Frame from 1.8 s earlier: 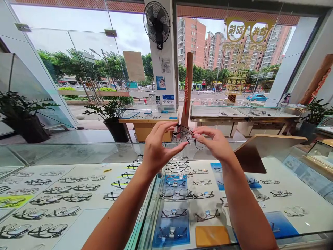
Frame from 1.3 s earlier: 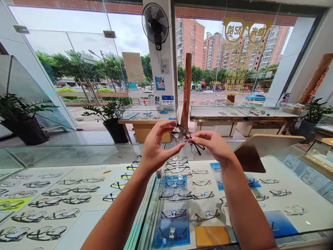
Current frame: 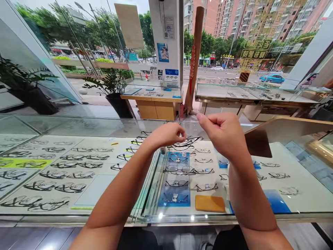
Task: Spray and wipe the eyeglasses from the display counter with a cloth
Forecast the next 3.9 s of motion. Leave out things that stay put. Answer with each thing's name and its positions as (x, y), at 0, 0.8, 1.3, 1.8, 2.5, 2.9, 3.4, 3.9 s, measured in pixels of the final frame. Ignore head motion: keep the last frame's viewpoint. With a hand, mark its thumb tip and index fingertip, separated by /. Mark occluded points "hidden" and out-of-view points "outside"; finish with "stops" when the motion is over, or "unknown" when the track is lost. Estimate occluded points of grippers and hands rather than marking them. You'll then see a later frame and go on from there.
black-framed eyeglasses: (183, 144) (181, 160) (179, 162) stops
thin metal-framed eyeglasses: hidden hidden hidden (192, 144) (175, 110) (170, 111) (168, 112) (173, 113)
left hand: (184, 140)/(183, 142) (183, 159)/(185, 157) unknown
right hand: (199, 116)/(218, 136) (191, 119)/(209, 143) (183, 125)/(213, 145) (209, 110)/(217, 141) (181, 159)/(191, 162) (182, 164)/(186, 168) (180, 163)/(183, 165) (180, 157)/(182, 158)

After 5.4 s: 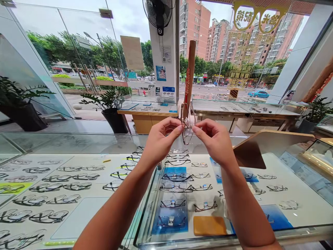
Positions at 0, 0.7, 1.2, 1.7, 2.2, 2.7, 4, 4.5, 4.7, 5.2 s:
thin metal-framed eyeglasses: (187, 125) (181, 125) (184, 120) (186, 121) (188, 120) (186, 124) (193, 146) (190, 147) (182, 153) (176, 162)
small white spray bottle: (159, 165) (159, 165) (159, 165) (159, 165) (159, 165) (159, 165) (159, 158) (161, 151) (158, 156) (165, 156)
left hand: (186, 127)/(183, 128) (165, 114)/(162, 117) (182, 127)/(182, 128) (182, 128)/(183, 130) (183, 130)/(182, 130) (185, 129)/(182, 130) (160, 163)/(158, 157) (163, 149)/(165, 143) (151, 144)/(162, 155) (167, 152)/(169, 157)
right hand: (193, 128)/(194, 133) (195, 127)/(195, 134) (188, 137)/(182, 127) (192, 134)/(190, 124) (198, 127)/(203, 111) (183, 135)/(178, 130) (192, 151)/(188, 148) (190, 151)/(185, 152) (184, 155)/(180, 157) (174, 163)/(170, 168)

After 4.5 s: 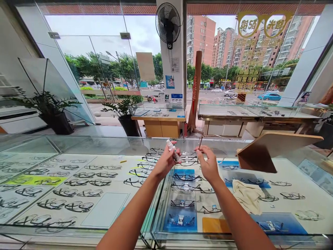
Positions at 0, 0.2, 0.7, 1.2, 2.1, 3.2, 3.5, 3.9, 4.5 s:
thin metal-framed eyeglasses: (198, 147) (191, 152) (186, 160) (188, 160) (195, 152) (234, 165) (262, 178) (260, 178) (205, 155)
small white spray bottle: (173, 151) (171, 154) (176, 155) (178, 156) (174, 152) (176, 161) (176, 161) (176, 161) hidden
beige cleaning cloth: (248, 197) (248, 197) (248, 197) (248, 197) (248, 197) (248, 197) (263, 208) (248, 196) (204, 175)
left hand: (175, 148)/(176, 144) (165, 143)/(174, 153) (178, 151)/(180, 157) (180, 153)/(181, 158) (177, 153)/(176, 154) (204, 168)/(206, 163) (257, 207)/(250, 198) (231, 171)/(228, 174) (192, 155)/(190, 159)
right hand: (198, 151)/(194, 152) (193, 154)/(189, 156) (184, 160)/(181, 165) (189, 156)/(184, 160) (201, 149)/(198, 153) (238, 161)/(235, 168) (265, 174)/(259, 180) (267, 179)/(262, 185) (208, 158)/(203, 162)

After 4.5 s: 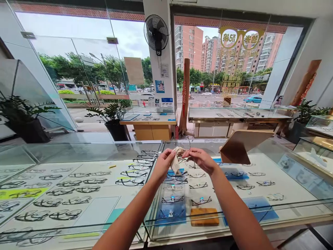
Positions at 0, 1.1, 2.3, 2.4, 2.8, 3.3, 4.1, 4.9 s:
thin metal-framed eyeglasses: (186, 151) (175, 151) (176, 149) (176, 150) (175, 155) (173, 156) (174, 151) (175, 155)
beige cleaning cloth: (177, 159) (166, 150) (166, 148) (165, 149) (166, 149) (164, 147) (166, 146) (167, 148)
left hand: (177, 152)/(175, 156) (169, 145)/(170, 148) (170, 150)/(168, 144) (171, 150)/(168, 145) (174, 151)/(175, 155) (172, 150)/(174, 155) (172, 152)/(176, 151) (174, 153)/(173, 156)
right hand: (189, 153)/(185, 157) (177, 155)/(175, 160) (177, 154)/(175, 160) (176, 156)/(174, 162) (175, 159)/(174, 165) (172, 162)/(170, 166) (177, 157)/(176, 162) (175, 160)/(174, 165)

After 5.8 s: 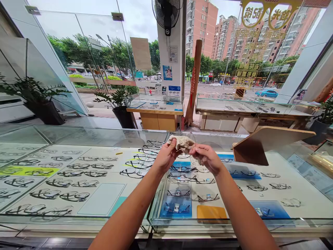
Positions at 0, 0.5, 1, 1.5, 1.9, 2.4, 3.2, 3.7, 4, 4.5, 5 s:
thin metal-framed eyeglasses: (188, 147) (196, 148) (193, 144) (194, 145) (193, 151) (193, 151) (210, 139) (238, 141) (241, 144) (229, 136) (194, 122)
beige cleaning cloth: (184, 145) (193, 161) (190, 156) (190, 155) (188, 154) (188, 154) (194, 152) (211, 167) (224, 185) (220, 184) (220, 184)
left hand: (177, 139)/(182, 140) (191, 152)/(193, 156) (192, 152)/(195, 147) (192, 152)/(194, 148) (191, 153)/(195, 148) (189, 152)/(195, 148) (193, 151)/(193, 151) (216, 168)/(213, 167) (236, 184)/(230, 179) (192, 139)/(191, 136) (198, 135)/(190, 109)
right hand: (195, 148)/(192, 154) (197, 144)/(192, 147) (192, 146)/(187, 148) (193, 146)/(186, 146) (194, 145)/(188, 146) (193, 145)/(189, 146) (211, 138)/(209, 139) (240, 137)/(238, 138) (246, 141)/(242, 143) (234, 132)/(231, 136) (206, 126)/(206, 132)

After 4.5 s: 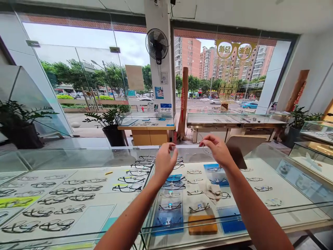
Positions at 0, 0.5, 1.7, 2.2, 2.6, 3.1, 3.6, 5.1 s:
thin metal-framed eyeglasses: (201, 144) (176, 136) (175, 129) stops
left hand: (178, 149)/(177, 147) (179, 145)/(172, 127) (171, 135)/(161, 129) (170, 133)/(161, 127) (169, 133)/(159, 126) (169, 132)/(159, 125) (170, 133)/(162, 126) (170, 133)/(163, 125)
right hand: (204, 141)/(203, 144) (185, 138)/(185, 142) (184, 133)/(188, 125) stops

